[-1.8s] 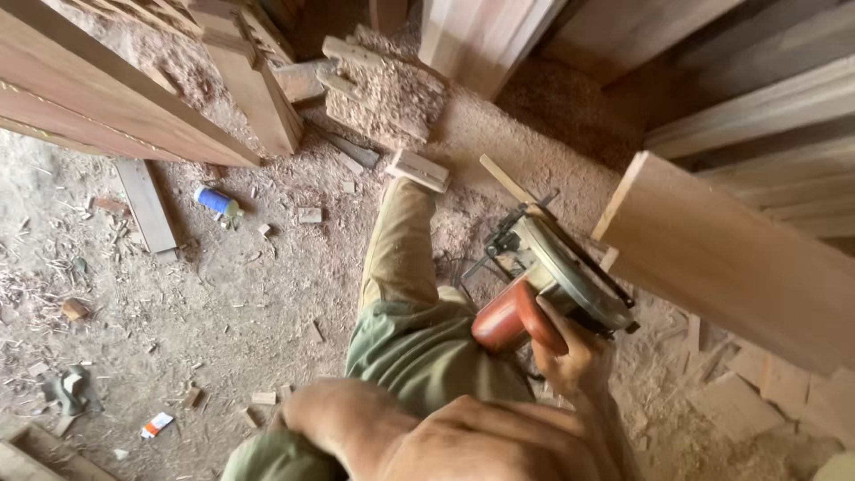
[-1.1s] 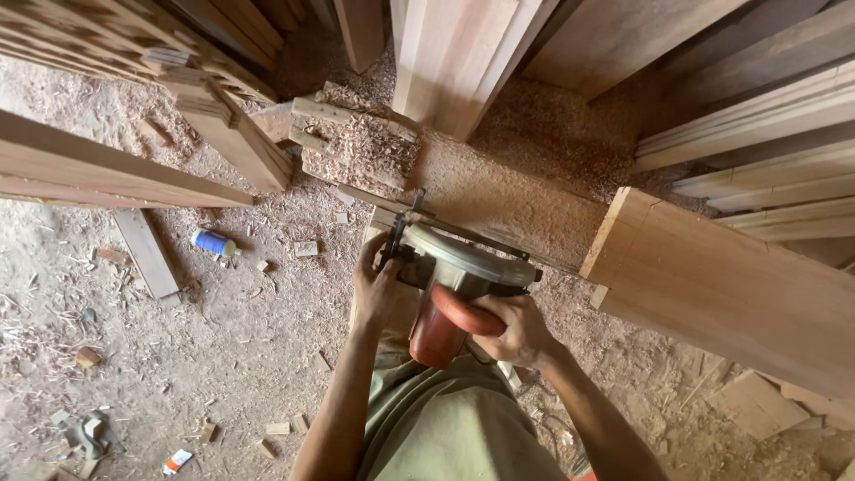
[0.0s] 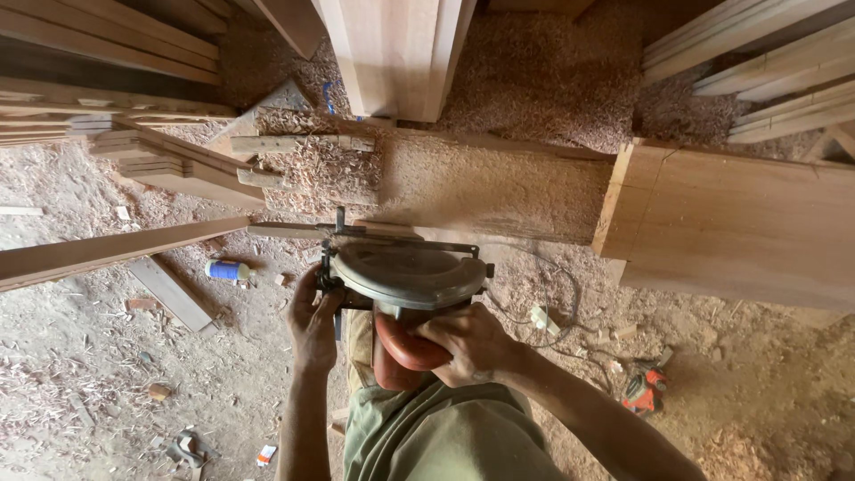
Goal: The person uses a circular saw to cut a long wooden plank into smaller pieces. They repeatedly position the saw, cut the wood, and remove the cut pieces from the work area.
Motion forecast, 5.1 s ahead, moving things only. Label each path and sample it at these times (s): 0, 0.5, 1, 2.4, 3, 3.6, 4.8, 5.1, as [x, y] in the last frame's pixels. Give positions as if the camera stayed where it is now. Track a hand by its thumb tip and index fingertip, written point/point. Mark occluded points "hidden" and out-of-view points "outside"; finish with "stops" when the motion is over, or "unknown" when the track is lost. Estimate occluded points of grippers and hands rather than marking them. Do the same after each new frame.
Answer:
circular saw with red handle: [403, 291] [384, 287] [409, 335] [597, 411] [538, 408] [497, 363] [517, 371] [512, 371]
narrow wooden board with slotted ends: [391, 231] [391, 231] [391, 231] [311, 334] [300, 338] [268, 315] [277, 321] [274, 319]
left hand: [337, 290]/[327, 265] [313, 284]/[303, 260] [285, 307]/[281, 272] [267, 344]/[308, 310] [278, 361]/[311, 316] [323, 373]/[306, 307] [300, 350]/[305, 301] [291, 350]/[299, 301]
right hand: [420, 347]/[418, 342] [401, 339]/[397, 333] [414, 390]/[400, 386] [562, 458]/[545, 433] [513, 445]/[495, 413] [487, 403]/[472, 361] [501, 408]/[504, 356] [497, 407]/[499, 355]

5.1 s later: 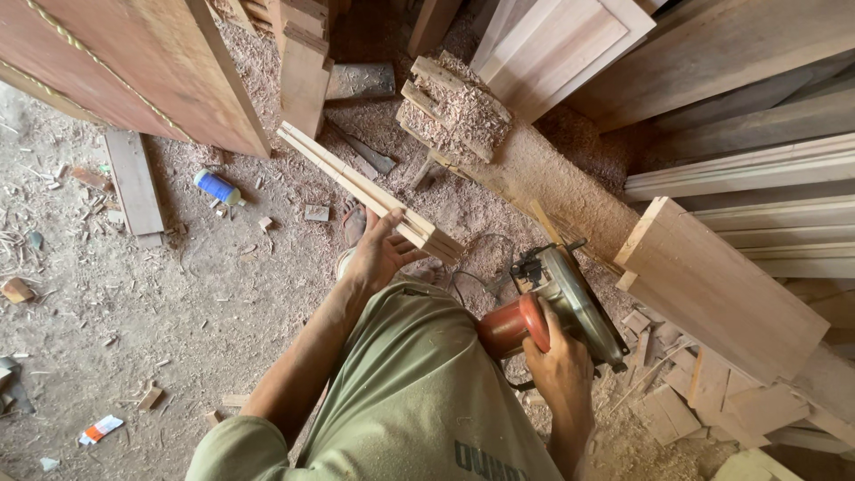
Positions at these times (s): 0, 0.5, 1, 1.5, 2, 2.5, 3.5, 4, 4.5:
circular saw with red handle: [554, 311] [548, 311] [545, 308] [546, 308] [555, 304] [547, 297] [536, 304] [554, 353] [606, 412]
narrow wooden board with slotted ends: [373, 194] [384, 200] [355, 211] [353, 212] [330, 190] [308, 96] stops
left hand: [398, 214]/[381, 199] [373, 187]/[383, 194] [325, 215]/[372, 204] [317, 222]/[367, 213] [302, 173]/[346, 170] [269, 116]/[310, 127] [287, 206]/[282, 211] outside outside
right hand: [528, 341]/[545, 299] [529, 338]/[541, 300] [526, 337]/[537, 296] [525, 335]/[536, 292] [522, 327]/[543, 286] [508, 320]/[537, 283] [500, 327]/[525, 297] [527, 373]/[547, 340] [570, 428]/[594, 401]

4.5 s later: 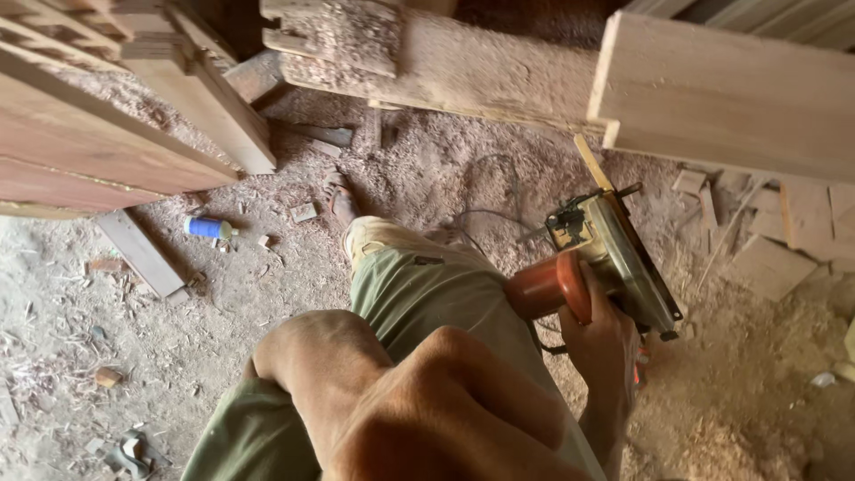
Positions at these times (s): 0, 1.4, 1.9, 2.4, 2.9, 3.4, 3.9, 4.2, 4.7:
circular saw with red handle: [601, 267] [613, 314] [588, 349] [581, 370] [564, 370] [575, 381] [605, 359] [608, 331] [601, 312]
wide wooden board with notched corners: [737, 100] [737, 100] [737, 100] [680, 100] [672, 103] [564, 225] [425, 204] [381, 174] [392, 122]
left hand: [541, 467]/[556, 480] [594, 265]/[567, 264] outside [589, 35]/[562, 27] [556, 119]/[566, 107] [474, 208]/[467, 215] [431, 230]/[420, 229] [394, 192]/[386, 192] [412, 108]/[384, 131]
right hand: [568, 302]/[583, 262] [579, 338]/[610, 304] [549, 357]/[580, 333] [545, 374]/[580, 358] [529, 369]/[560, 352] [547, 379]/[581, 364] [590, 359]/[615, 356] [591, 341]/[617, 326] [582, 325]/[595, 300]

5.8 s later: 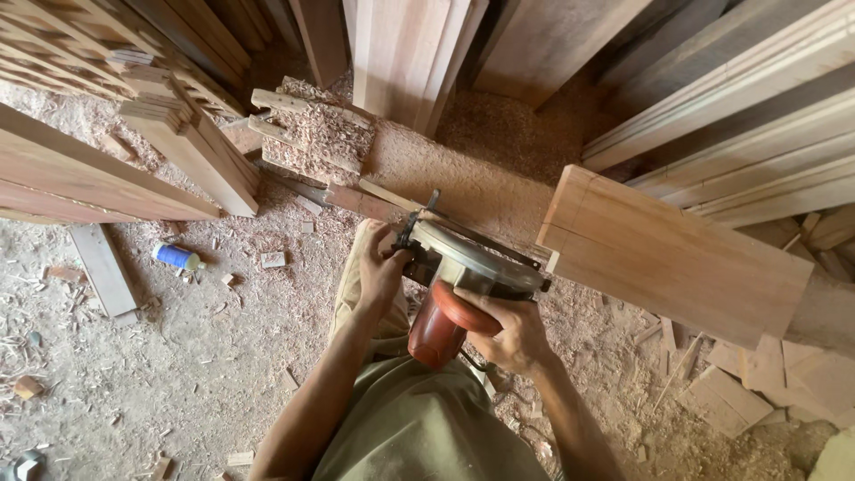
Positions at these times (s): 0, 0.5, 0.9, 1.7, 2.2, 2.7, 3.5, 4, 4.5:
circular saw with red handle: [465, 281] [459, 266] [450, 262] [393, 232] [368, 225] [357, 228] [464, 233] [462, 263] [436, 263]
left hand: [410, 255]/[393, 225] [399, 252]/[393, 227] [391, 247]/[388, 226] [334, 220]/[335, 209] [310, 206]/[315, 197] [299, 209]/[302, 198] [342, 247]/[345, 239] [402, 255]/[394, 229] [382, 248]/[381, 225]
right hand: [474, 327]/[464, 296] [471, 305]/[472, 287] [459, 297]/[456, 283] [384, 261]/[387, 247] [354, 256]/[358, 235] [344, 264]/[347, 244] [444, 274]/[444, 262] [470, 303]/[468, 289] [450, 313]/[446, 295]

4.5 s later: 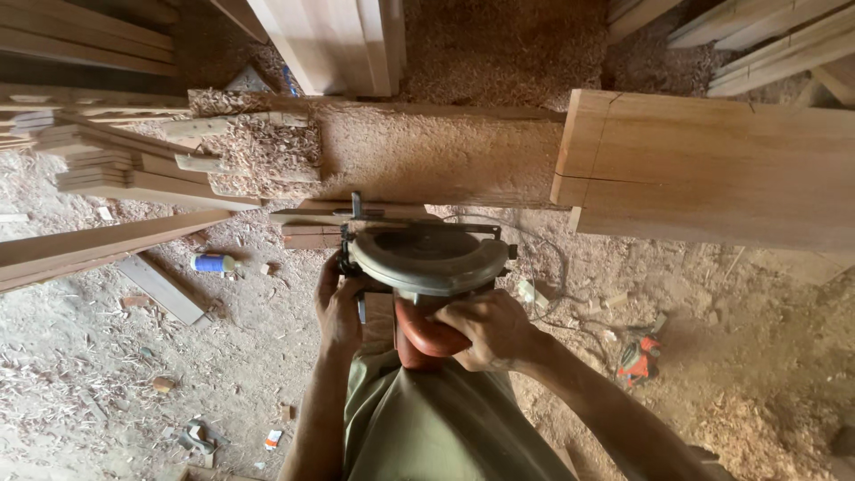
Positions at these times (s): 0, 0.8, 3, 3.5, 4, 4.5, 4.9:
circular saw with red handle: [425, 278] [402, 266] [471, 318] [624, 394] [623, 421] [627, 428] [638, 424]
wide wooden board with notched corners: [350, 224] [350, 224] [350, 224] [361, 207] [411, 263] [474, 253] [411, 216]
left hand: [361, 277]/[354, 246] [337, 272]/[325, 244] [291, 256]/[291, 240] [353, 199]/[329, 203] [427, 276]/[413, 270] [453, 264]/[458, 249] [395, 233]/[403, 214]
right hand: [454, 335]/[443, 319] [438, 314]/[428, 304] [450, 375]/[441, 364] [571, 432]/[576, 411] [565, 448]/[581, 436] [577, 450]/[597, 438] [587, 440]/[607, 428]

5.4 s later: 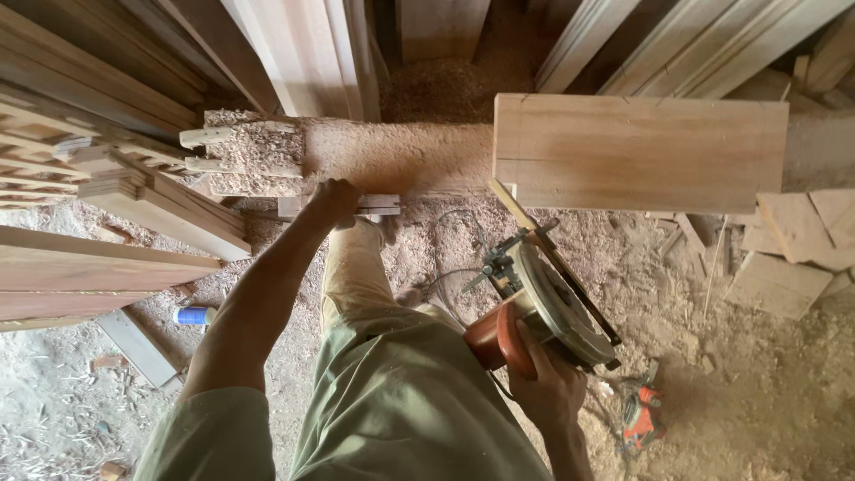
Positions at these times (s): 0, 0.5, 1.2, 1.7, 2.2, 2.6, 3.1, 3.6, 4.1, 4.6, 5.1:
circular saw with red handle: [545, 305] [451, 253] [419, 234] [389, 231] [354, 230] [335, 233] [322, 236] [316, 240] [256, 243] [418, 217] [423, 244]
left hand: [339, 221]/[347, 204] [325, 221]/[331, 192] [366, 246]/[353, 221] [339, 244]/[331, 222] [301, 243]/[301, 224] [281, 242]/[281, 227] [269, 245]/[271, 227] [261, 247]/[261, 229] [204, 247]/[204, 230] [343, 257]/[338, 245] [364, 252]/[350, 234]
right hand: [514, 349]/[518, 322] [459, 301]/[453, 278] [435, 267]/[431, 254] [394, 260]/[390, 252] [349, 265]/[342, 252] [319, 262]/[315, 249] [314, 268]/[308, 250] [309, 280]/[306, 258] [263, 279]/[258, 269] [410, 270]/[404, 255] [440, 287]/[431, 267]

